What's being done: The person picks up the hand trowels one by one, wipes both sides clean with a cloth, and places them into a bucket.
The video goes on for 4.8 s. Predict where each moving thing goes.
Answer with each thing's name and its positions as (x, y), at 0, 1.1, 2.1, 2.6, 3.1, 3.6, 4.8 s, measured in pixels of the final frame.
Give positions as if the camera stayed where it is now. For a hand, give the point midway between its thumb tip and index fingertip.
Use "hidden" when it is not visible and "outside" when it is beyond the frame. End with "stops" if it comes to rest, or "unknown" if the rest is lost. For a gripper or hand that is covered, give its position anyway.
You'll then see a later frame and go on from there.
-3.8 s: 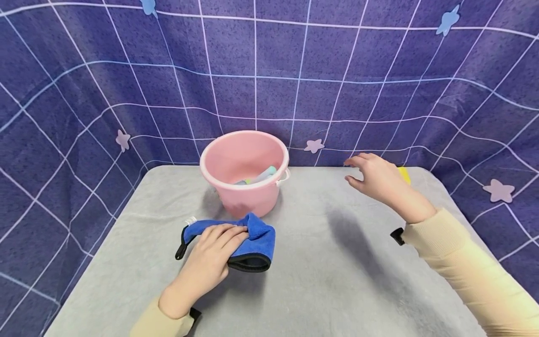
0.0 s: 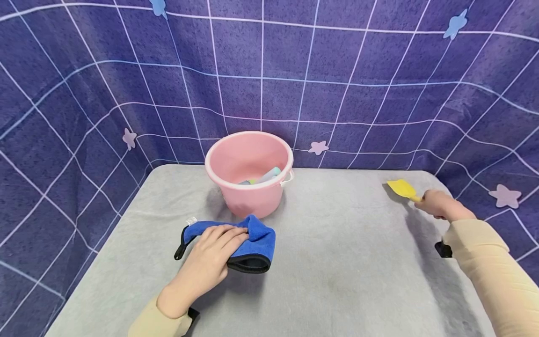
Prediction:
yellow toy hand trowel: hidden (395, 183) (363, 186) (345, 196) (329, 209) (324, 217) (327, 219)
blue cloth with black trim: (237, 242) (232, 236) (224, 213) (231, 202) (245, 193) (266, 197) (278, 205)
left hand: (231, 240) (224, 237) (215, 216) (223, 204) (239, 193) (266, 196) (289, 219)

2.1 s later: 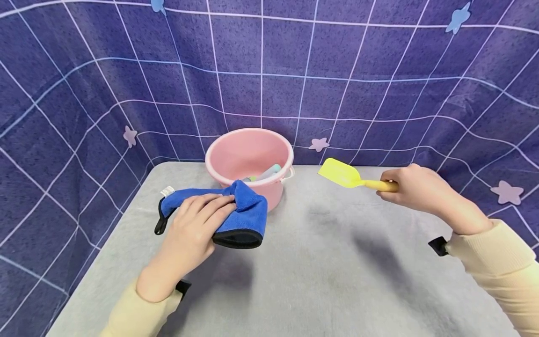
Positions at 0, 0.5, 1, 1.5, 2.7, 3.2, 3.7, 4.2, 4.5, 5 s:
yellow toy hand trowel: (363, 183) (345, 193) (329, 206) (324, 214) (327, 217) (325, 218) (330, 218) stops
blue cloth with black trim: (223, 211) (231, 200) (245, 190) (265, 194) (278, 202) (271, 203) (257, 206) (239, 208) (227, 210) (222, 203)
left hand: (215, 213) (222, 201) (239, 191) (266, 193) (288, 216) (280, 218) (265, 219) (249, 219) (239, 221) (237, 211)
right hand: (377, 193) (361, 201) (349, 211) (341, 218) (341, 219) (345, 219) (349, 220) (353, 220) stops

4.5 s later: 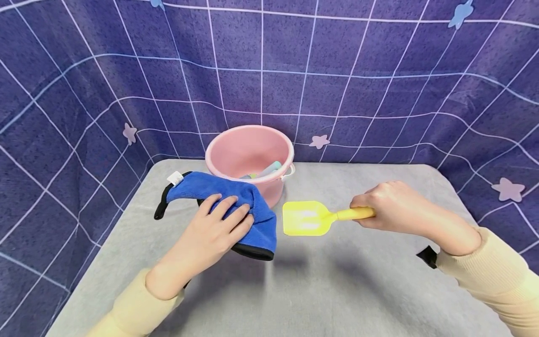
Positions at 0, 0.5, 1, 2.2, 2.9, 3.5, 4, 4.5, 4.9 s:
yellow toy hand trowel: (335, 216) (335, 216) (329, 215) (324, 218) (329, 219) (336, 220) (338, 221) (338, 220) (333, 220)
blue cloth with black trim: (227, 208) (223, 201) (262, 197) (276, 204) (263, 206) (249, 208) (235, 213) (229, 209) (250, 201)
left hand: (240, 219) (237, 210) (272, 204) (287, 217) (273, 218) (259, 219) (246, 223) (241, 218) (261, 208)
right hand: (355, 218) (355, 218) (350, 216) (340, 220) (348, 221) (355, 223) (357, 224) (357, 223) (352, 224)

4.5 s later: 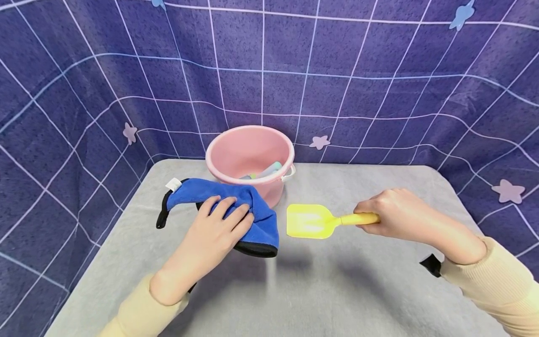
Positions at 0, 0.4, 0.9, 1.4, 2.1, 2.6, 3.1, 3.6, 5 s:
yellow toy hand trowel: (339, 221) (334, 221) (328, 220) (330, 216) (327, 215) (329, 214) (332, 215) (333, 215) (332, 198)
blue cloth with black trim: (229, 210) (250, 202) (277, 200) (283, 201) (280, 200) (270, 199) (255, 201) (239, 203) (261, 226)
left hand: (242, 218) (262, 209) (288, 208) (293, 214) (288, 213) (279, 212) (265, 212) (249, 212) (252, 219)
right hand: (357, 224) (353, 225) (346, 222) (343, 218) (344, 216) (347, 217) (351, 218) (352, 219) (351, 204)

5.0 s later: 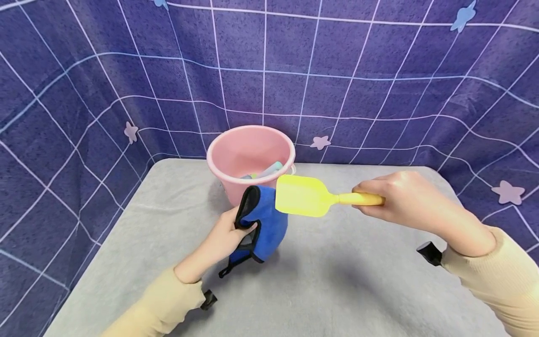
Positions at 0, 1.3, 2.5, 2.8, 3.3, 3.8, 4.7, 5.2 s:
yellow toy hand trowel: (334, 198) (320, 210) (328, 211) (330, 213) (333, 212) (334, 216) (330, 215) (325, 215)
blue cloth with black trim: (262, 226) (302, 245) (282, 243) (274, 244) (262, 239) (249, 244) (272, 247) (293, 249)
left hand: (253, 218) (284, 221) (267, 219) (259, 222) (247, 220) (233, 225) (259, 230) (282, 228)
right hand: (352, 204) (340, 212) (351, 213) (354, 214) (356, 213) (357, 218) (352, 218) (347, 217)

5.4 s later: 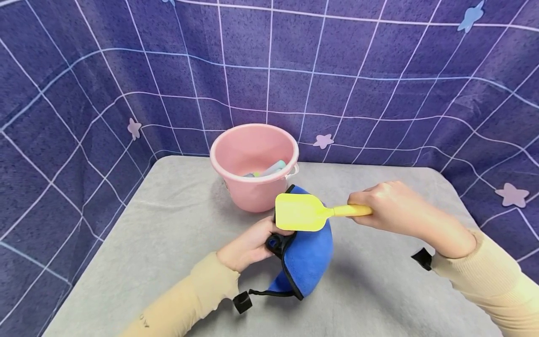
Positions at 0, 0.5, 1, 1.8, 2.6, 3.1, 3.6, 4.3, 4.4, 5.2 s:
blue cloth with black trim: (303, 247) (310, 248) (302, 247) (288, 246) (271, 244) (260, 243) (249, 241) (274, 239) (279, 240) (313, 240)
left hand: (293, 224) (295, 225) (289, 225) (276, 225) (256, 227) (244, 226) (235, 226) (262, 226) (267, 225) (295, 214)

